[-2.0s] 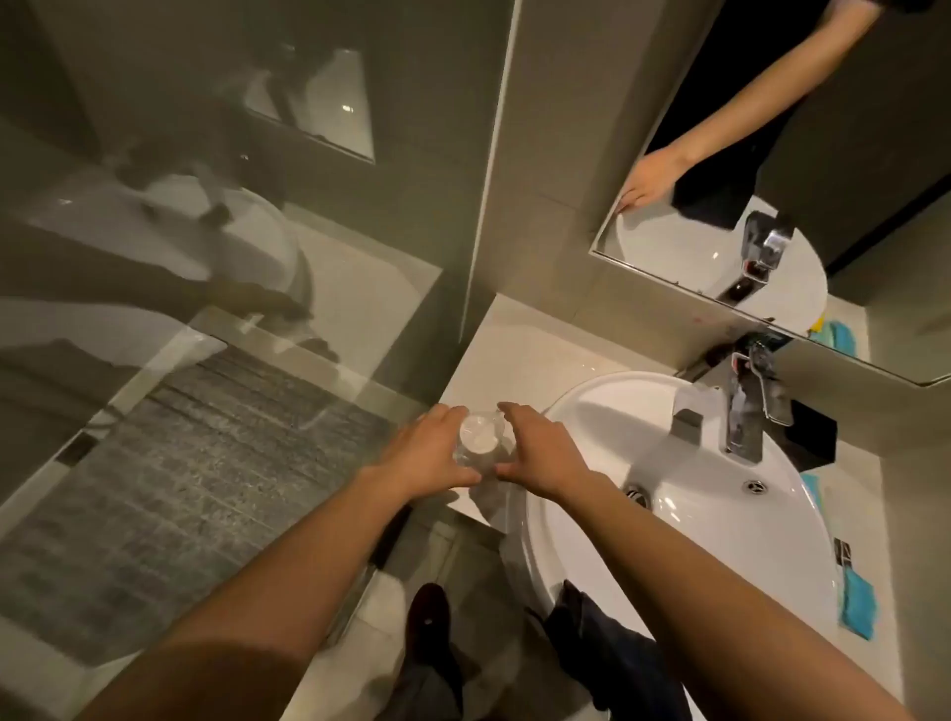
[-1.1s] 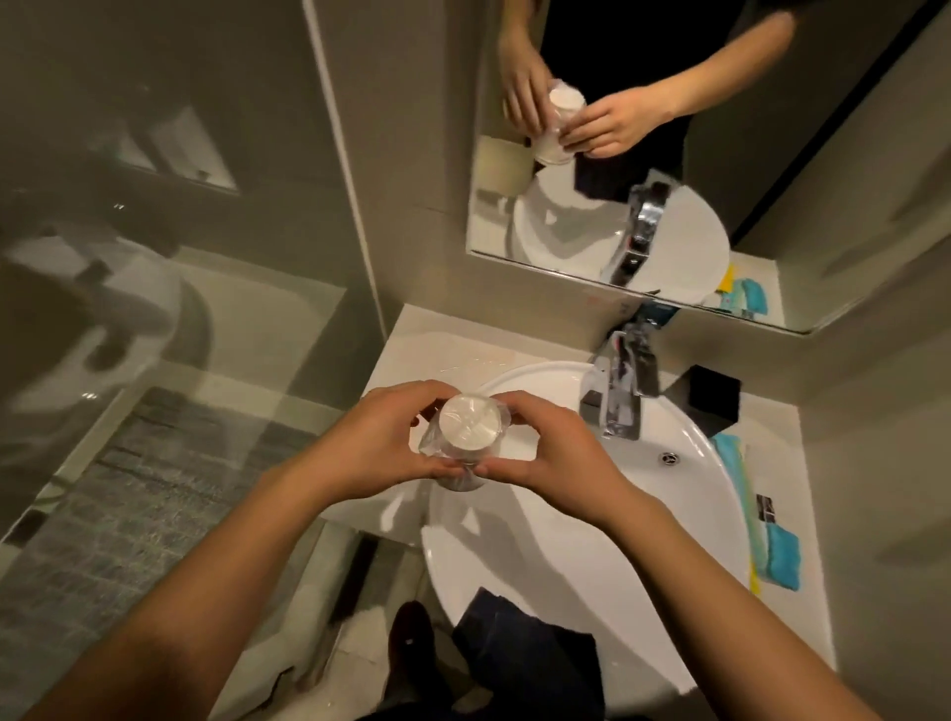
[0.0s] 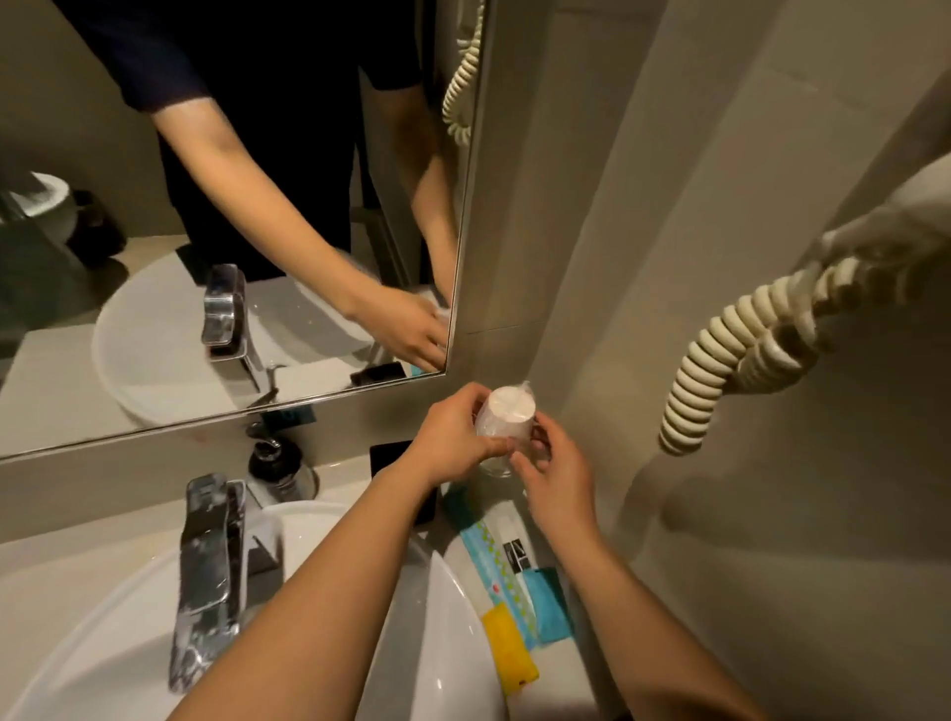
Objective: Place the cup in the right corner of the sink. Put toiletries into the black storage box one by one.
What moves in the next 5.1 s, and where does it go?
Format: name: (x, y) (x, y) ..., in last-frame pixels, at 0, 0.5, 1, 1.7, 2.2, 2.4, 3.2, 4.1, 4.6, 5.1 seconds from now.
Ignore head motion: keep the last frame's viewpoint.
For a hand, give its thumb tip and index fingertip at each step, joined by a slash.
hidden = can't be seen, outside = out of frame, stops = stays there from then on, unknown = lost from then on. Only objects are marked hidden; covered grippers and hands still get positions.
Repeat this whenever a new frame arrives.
plastic-wrapped cup: (507, 422) (495, 419) (489, 424) (461, 449) stops
long blue toiletry packet: (487, 562) (487, 562) (487, 562) (470, 535) (494, 505) (470, 411) (381, 438) stops
white toiletry packet with black label: (514, 551) (514, 551) (514, 551) (514, 551) (514, 551) (514, 551) hidden (509, 542) (517, 494) (443, 417)
left hand: (521, 448)/(497, 407) (501, 446)/(482, 417) (490, 453)/(474, 418) (377, 516)/(309, 494) stops
right hand: (511, 453)/(529, 410) (499, 456)/(514, 421) (496, 458)/(517, 425) (465, 542)/(485, 522) (494, 488)/(503, 502) (472, 414)/(473, 414) (382, 431)/(392, 420) (508, 554)/(523, 535) (526, 492)/(525, 487) (462, 412)/(455, 424)

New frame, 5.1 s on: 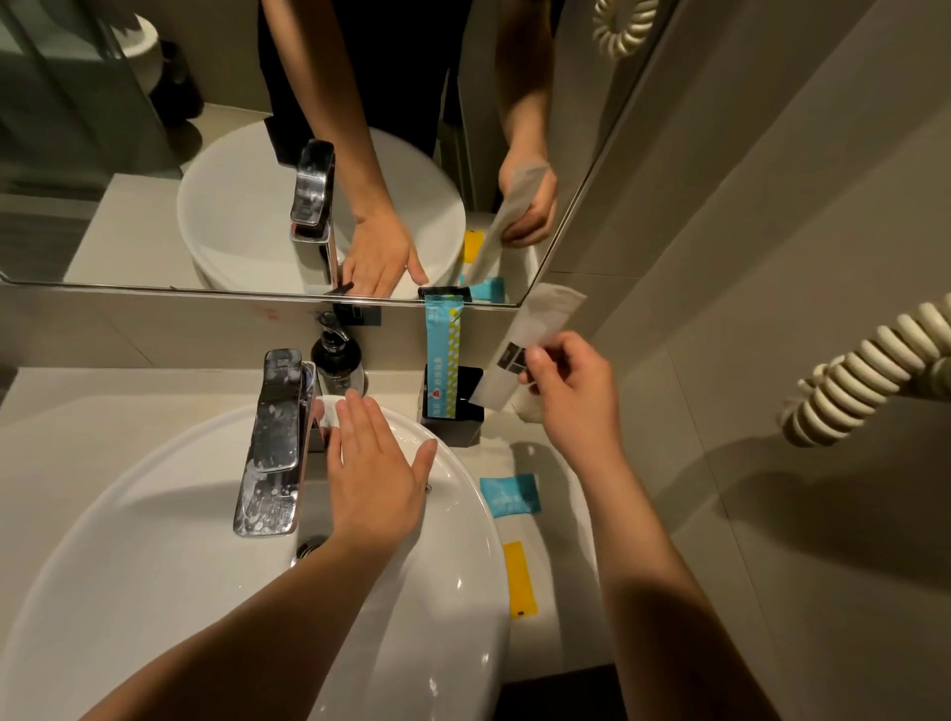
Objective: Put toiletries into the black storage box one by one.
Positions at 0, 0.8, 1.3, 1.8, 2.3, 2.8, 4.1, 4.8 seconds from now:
white toiletry packet with black label: (519, 351) (465, 364) stops
small blue sachet: (510, 495) (510, 495) (509, 503) (521, 497) (502, 422) (432, 389) hidden hidden
small yellow sachet: (519, 580) (519, 580) (519, 580) (519, 580) (519, 580) (519, 580) (518, 579) (512, 445)
right hand: (536, 350)/(529, 361) (475, 360)/(475, 368) (518, 469)/(523, 455) (522, 497)/(540, 499) (538, 405)/(535, 390) (474, 369)/(466, 373) (515, 558)/(533, 555) (538, 442)/(532, 445)

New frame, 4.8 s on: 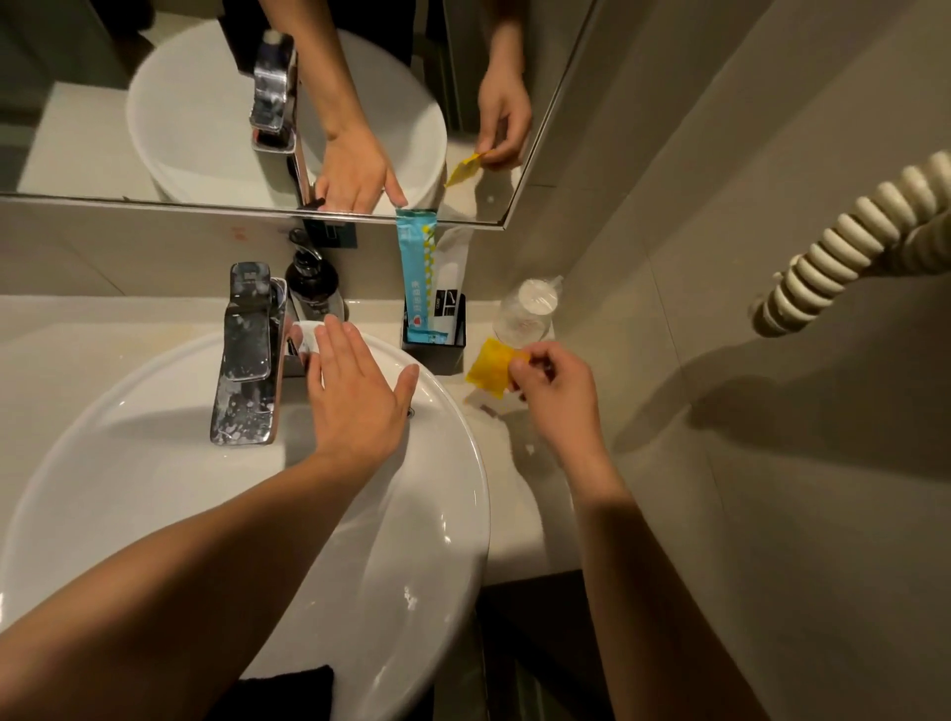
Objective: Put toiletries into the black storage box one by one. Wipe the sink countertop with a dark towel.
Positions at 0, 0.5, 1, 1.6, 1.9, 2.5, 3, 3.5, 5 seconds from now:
small yellow sachet: (493, 366) (442, 325) (432, 335) stops
dark towel: (278, 696) (278, 696) (278, 696) (278, 696) (278, 696) outside outside outside outside
left hand: (408, 363)/(341, 326) (405, 363)/(341, 325) (403, 365)/(341, 327) (406, 363)/(342, 323) (403, 374)/(350, 323) (230, 701)/(205, 678) outside/(155, 720) outside (75, 351)/(18, 309)
right hand: (520, 363)/(513, 366) (462, 315)/(457, 322) (447, 327)/(454, 331) (449, 328)/(472, 326) (455, 360)/(473, 364) (287, 707)/(320, 664) (278, 720)/(295, 700) (81, 708)/(103, 699) (68, 397)/(177, 342)

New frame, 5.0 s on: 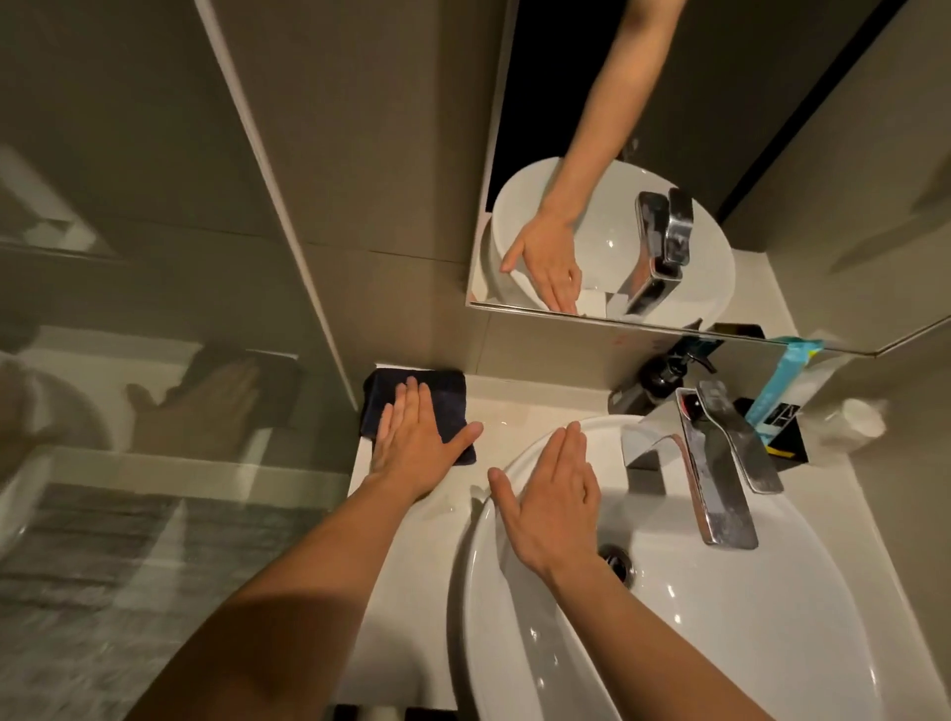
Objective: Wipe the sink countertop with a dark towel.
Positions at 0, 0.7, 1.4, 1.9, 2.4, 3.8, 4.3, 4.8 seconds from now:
dark towel: (419, 407) (407, 415) (376, 556) (352, 684) outside (434, 443) (406, 531) (395, 619)
left hand: (479, 423)/(419, 380) (425, 428)/(419, 403) (390, 575)/(394, 537) (369, 707)/(377, 655) outside/(350, 713) (457, 463)/(467, 451) (427, 557)/(443, 531) (422, 650)/(433, 615)

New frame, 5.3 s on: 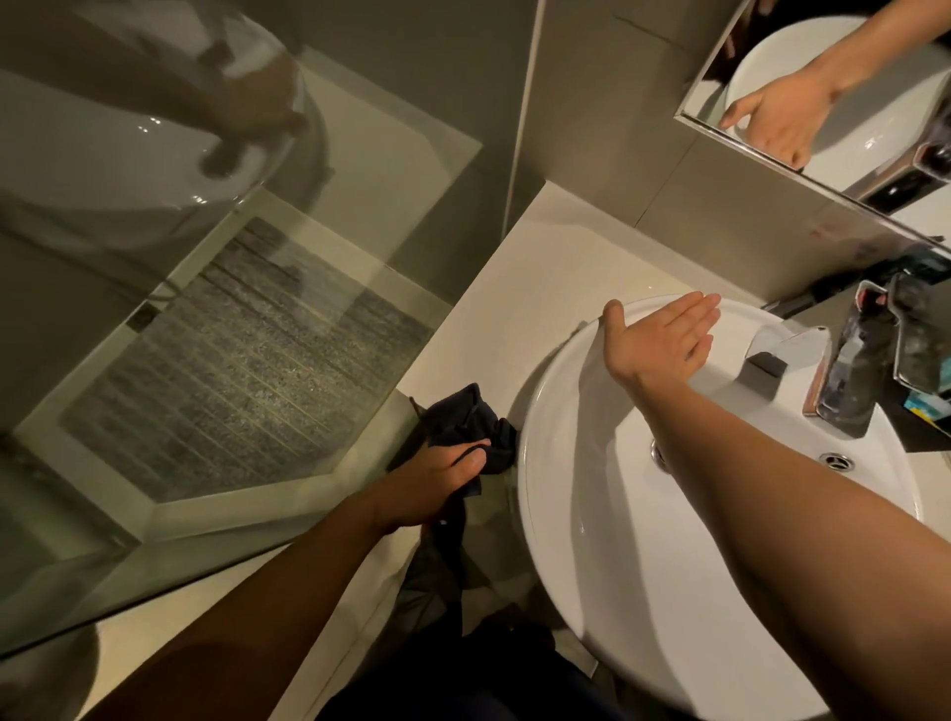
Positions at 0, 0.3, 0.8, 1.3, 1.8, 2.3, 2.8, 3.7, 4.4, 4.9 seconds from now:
dark towel: (464, 431) (469, 470) (561, 216) (688, 273) (631, 273) (559, 305) (496, 369) (487, 539) outside outside
left hand: (479, 456)/(497, 466) (442, 429)/(474, 437) (561, 189)/(571, 218) (693, 292)/(708, 297) (640, 300)/(661, 298) (579, 326)/(591, 313) (518, 388)/(530, 364) (464, 490)/(498, 484) (717, 687)/(750, 640) outside/(680, 666)
right hand: (618, 306)/(701, 304) (616, 307)/(700, 305) (616, 301)/(701, 299) (617, 301)/(704, 295) (622, 299)/(704, 296) (641, 308)/(695, 297) (588, 421)/(613, 393) (615, 562)/(604, 578) outside outside

